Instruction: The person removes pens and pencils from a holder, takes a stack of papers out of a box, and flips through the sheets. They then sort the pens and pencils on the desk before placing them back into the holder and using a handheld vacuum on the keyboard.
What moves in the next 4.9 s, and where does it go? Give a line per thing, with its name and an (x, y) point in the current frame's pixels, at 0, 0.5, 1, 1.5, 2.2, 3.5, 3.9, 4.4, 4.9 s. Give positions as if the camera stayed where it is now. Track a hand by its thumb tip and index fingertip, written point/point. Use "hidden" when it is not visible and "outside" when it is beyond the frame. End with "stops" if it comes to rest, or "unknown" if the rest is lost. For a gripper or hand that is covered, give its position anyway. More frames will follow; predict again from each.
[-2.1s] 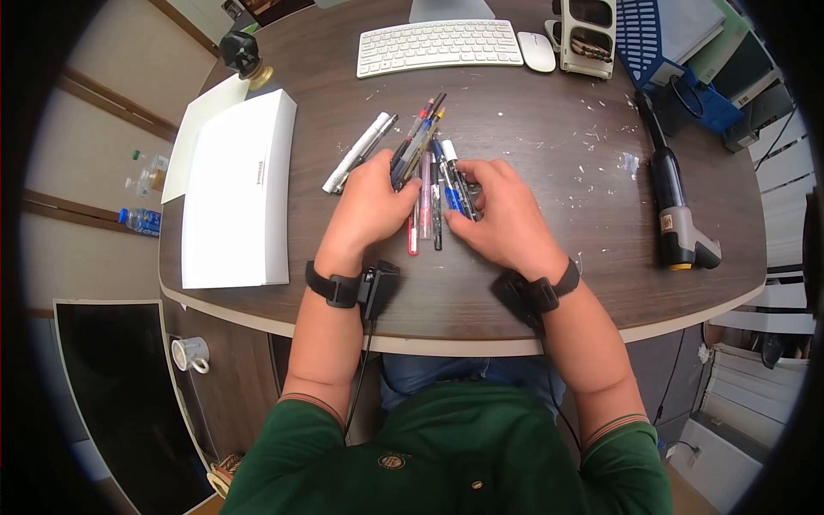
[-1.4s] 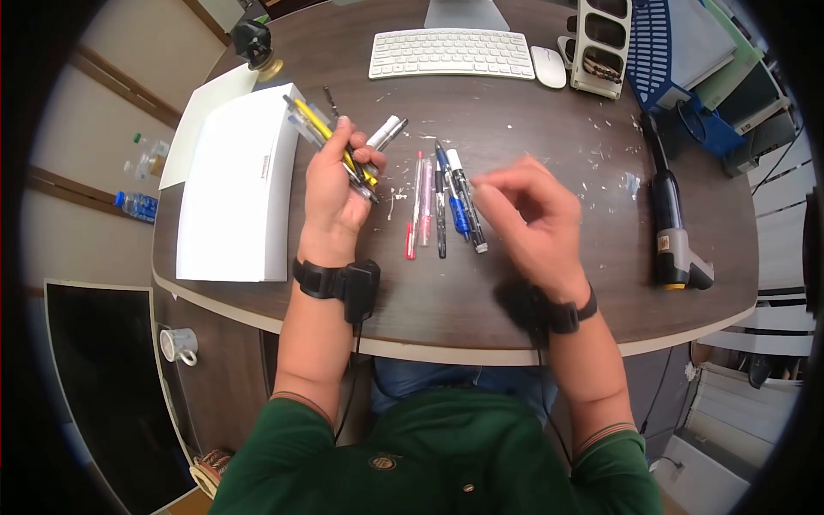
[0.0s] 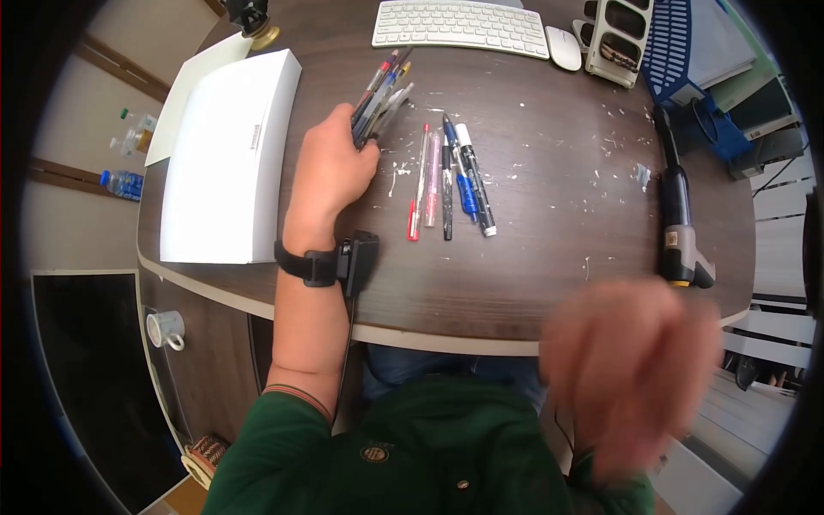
bunch of pens and pencils: (376, 103) (467, 137) (502, 162) (618, 141) (545, 126) (463, 171) (505, 149) (493, 157) (555, 147)
clear pen with red cap: (420, 183) (420, 183) (420, 183) (420, 183) (420, 183) (425, 167) (428, 152) (463, 163) (491, 169)
blue pen: (460, 170) (460, 170) (460, 170) (460, 170) (460, 170) (457, 148) (476, 145) (466, 181) (491, 181)
left hand: (370, 140)/(355, 126) (496, 187)/(493, 186) (513, 211)/(513, 205) (468, 167)/(447, 146) (436, 176)/(413, 165) (432, 151)/(424, 148) (440, 131)/(430, 132) (472, 156)/(473, 154) (494, 177)/(505, 163)
right hand: (610, 400)/(630, 378) (479, 156)/(461, 139) (497, 151)/(456, 169) (594, 117)/(584, 110) (503, 143)/(518, 147) (478, 199)/(497, 197) (485, 186)/(503, 194) (470, 207)/(469, 208) (509, 156)/(502, 151)

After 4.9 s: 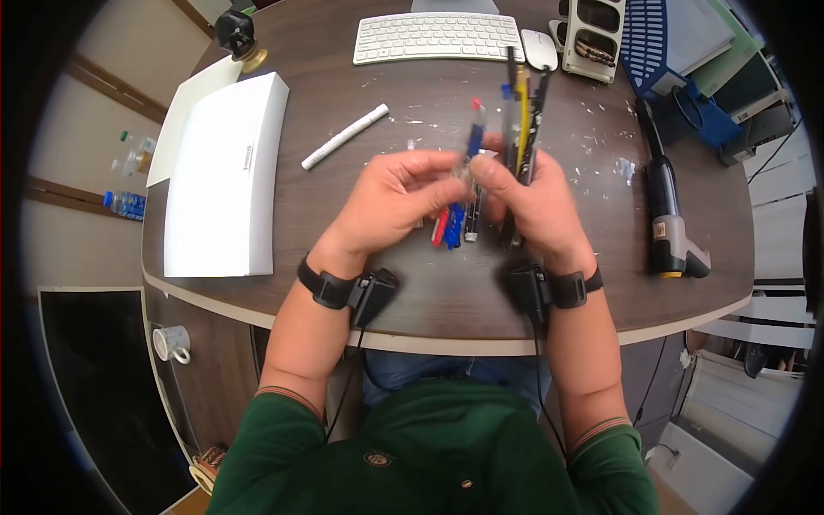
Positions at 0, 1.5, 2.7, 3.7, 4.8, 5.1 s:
bunch of pens and pencils: (520, 148) (529, 144) (544, 130) (421, 180) (393, 178) (416, 197)
clear pen with red cap: (458, 175) (520, 137) (536, 121) hidden (408, 213) (420, 236)
blue pen: (463, 187) (521, 118) hidden hidden hidden hidden
left hand: (462, 183)/(475, 168) (491, 217)/(482, 196) (455, 171)/(450, 148) (458, 171)/(459, 165) (356, 119)/(365, 138) (386, 128)/(403, 144)
right hand: (473, 161)/(471, 157) (481, 161)/(483, 150) (498, 142)/(504, 144) (439, 228)/(445, 185) (404, 256)/(420, 156) (411, 226)/(430, 151)

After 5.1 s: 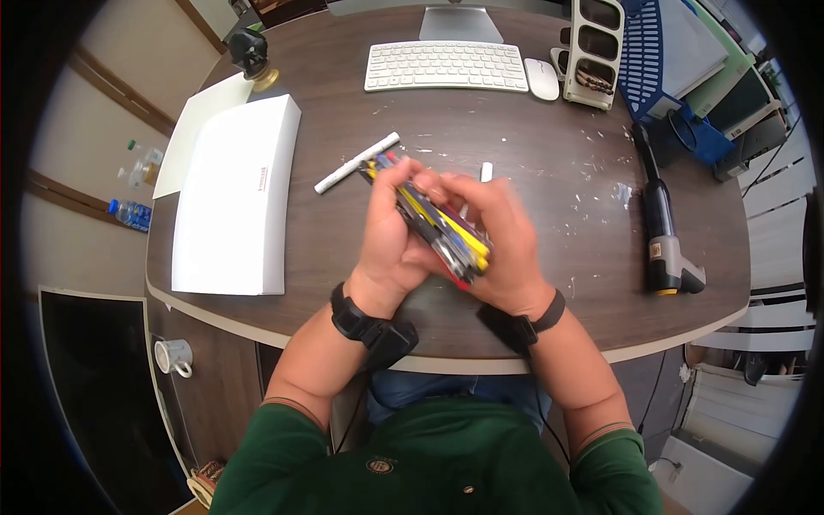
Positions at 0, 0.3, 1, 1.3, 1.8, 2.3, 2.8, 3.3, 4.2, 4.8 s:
bunch of pens and pencils: (431, 225) (458, 255) (602, 184) (571, 175) (565, 170) (580, 177) (572, 179) (538, 195) (548, 211) (522, 251)
clear pen with red cap: (444, 264) (505, 235) (621, 178) (566, 171) (558, 166) (578, 176) (558, 177) (526, 197) (536, 222) (516, 276)
blue pen: hidden hidden (620, 196) (570, 188) (565, 182) (583, 192) (566, 195) (536, 213) (548, 233) (531, 282)
left hand: (403, 159)/(419, 175) (435, 190)/(474, 200) (509, 241)/(521, 238) (492, 219)/(504, 217) (482, 207)/(491, 203) (481, 205)/(487, 201) (492, 226)/(492, 208) (505, 254)/(508, 187) (504, 248)/(494, 165) (513, 262)/(518, 229)
right hand: (426, 253)/(446, 183) (433, 279)/(433, 264) (599, 146)/(608, 147) (541, 155)/(556, 149) (531, 158)/(543, 156) (549, 156)/(560, 149) (524, 165)/(537, 168) (492, 189)/(502, 190) (493, 209)/(509, 222) (458, 263)/(483, 257)

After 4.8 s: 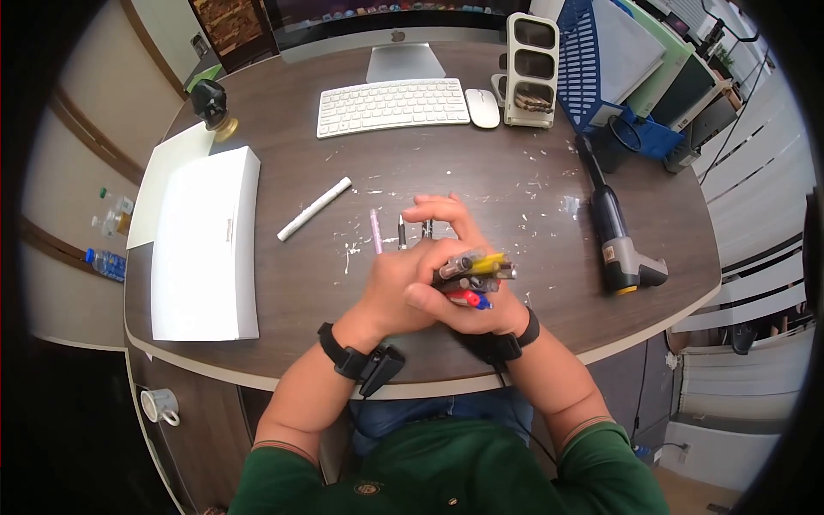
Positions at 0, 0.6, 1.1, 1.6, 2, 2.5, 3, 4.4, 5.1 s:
bunch of pens and pencils: (466, 276) (438, 243) (447, 283) (456, 285) (560, 99) (553, 75) (538, 64) (540, 74) (545, 78)
clear pen with red cap: (463, 299) (444, 260) hidden hidden hidden hidden hidden hidden hidden
blue pen: (479, 303) (459, 257) hidden hidden hidden hidden hidden hidden hidden
left hand: (462, 287)/(462, 256) (431, 262)/(414, 254) (420, 273)/(426, 269) (428, 275)/(442, 246) (415, 241)/(386, 184) (406, 234)/(395, 205) (412, 242)/(405, 219) (419, 250)/(418, 235) (423, 252)/(421, 239)
right hand: (407, 294)/(429, 286) (425, 307)/(479, 148) (458, 325)/(483, 284) (464, 308)/(481, 279) (566, 132)/(584, 130) (566, 96)/(582, 101) (550, 79)/(560, 83) (550, 81)/(532, 58) (547, 90)/(539, 62)

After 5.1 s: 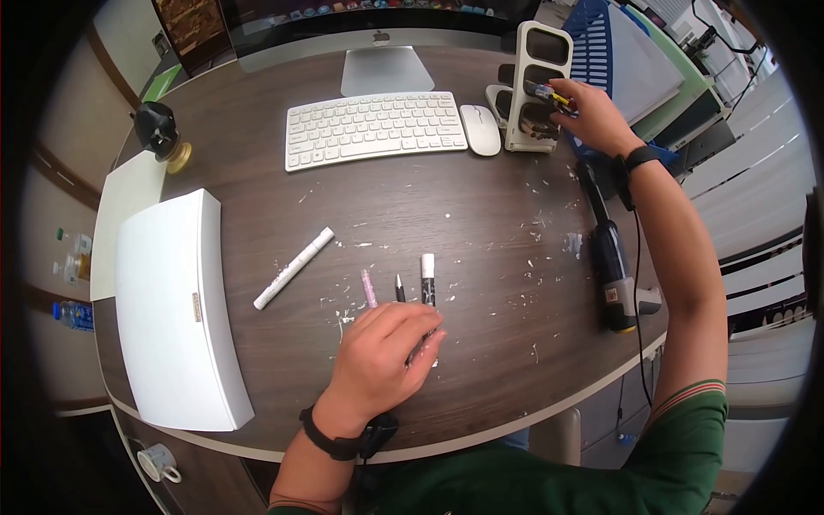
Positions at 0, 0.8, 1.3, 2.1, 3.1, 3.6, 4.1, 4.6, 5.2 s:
white marker: (294, 268) (294, 268) (294, 268) (354, 288) (418, 270) (384, 279) (349, 345) (368, 346) (356, 332)
black marker with white cap: (429, 296) (429, 296) (429, 296) (391, 327) (450, 290) (419, 276) (377, 339) (402, 333) (393, 308)
pink pen: (369, 291) (369, 291) (369, 291) (381, 334) (437, 271) (393, 275) (390, 312) (387, 348) (373, 319)
black pen: (400, 292) (400, 292) (400, 292) (396, 356) hidden hidden hidden hidden hidden
left hand: (436, 334)/(434, 323) (435, 336)/(435, 325) (320, 280)/(307, 264) (357, 304)/(343, 292) (390, 310)/(391, 276) (367, 288)/(351, 246) (425, 359)/(422, 350) (445, 346)/(441, 323) (419, 330)/(415, 280)
right hand: (558, 115)/(551, 82) (545, 108)/(538, 82) (536, 141)/(542, 97) (369, 333)/(393, 314) (399, 294)/(404, 282) (393, 309)/(395, 282) (375, 370)/(357, 335) (390, 336)/(375, 315) (394, 324)/(395, 300)

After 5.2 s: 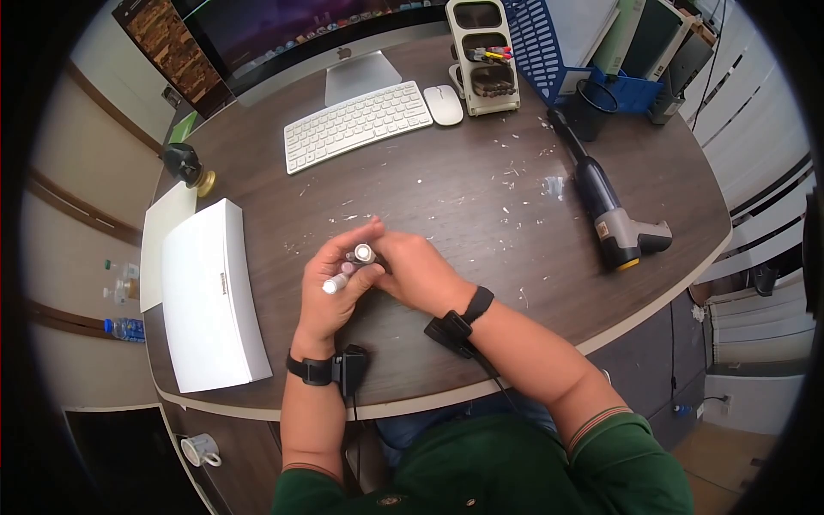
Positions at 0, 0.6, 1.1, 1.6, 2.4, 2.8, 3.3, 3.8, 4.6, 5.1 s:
white marker: (337, 282) (357, 293) (329, 276) (331, 282) (330, 279) (326, 275) (321, 278) (337, 212) (471, 12) (474, 20)
black marker with white cap: (362, 256) (387, 269) (342, 244) (326, 258) (316, 256) (325, 252) (323, 253) (341, 190) (469, 4) (469, 13)
pink pen: (348, 268) (355, 280) (326, 259) (320, 272) (318, 270) (320, 263) (321, 266) (333, 202) hidden hidden
left hand: (381, 269)/(371, 227) (389, 276)/(393, 257) (350, 247)/(351, 228) (323, 245)/(344, 228) (335, 250)/(339, 238) (323, 244)/(335, 239) (328, 247)/(337, 240) (324, 263)/(342, 210) (358, 255)/(368, 239) (360, 258)/(367, 241)
right hand: (373, 276)/(370, 254) (378, 270)/(365, 250) (360, 275)/(349, 242) (351, 290)/(362, 303) (362, 254)/(349, 270) (354, 253)/(351, 262) (356, 254)/(350, 255) (396, 195)/(390, 184) (485, 13)/(488, 3) (473, 37)/(468, 8)

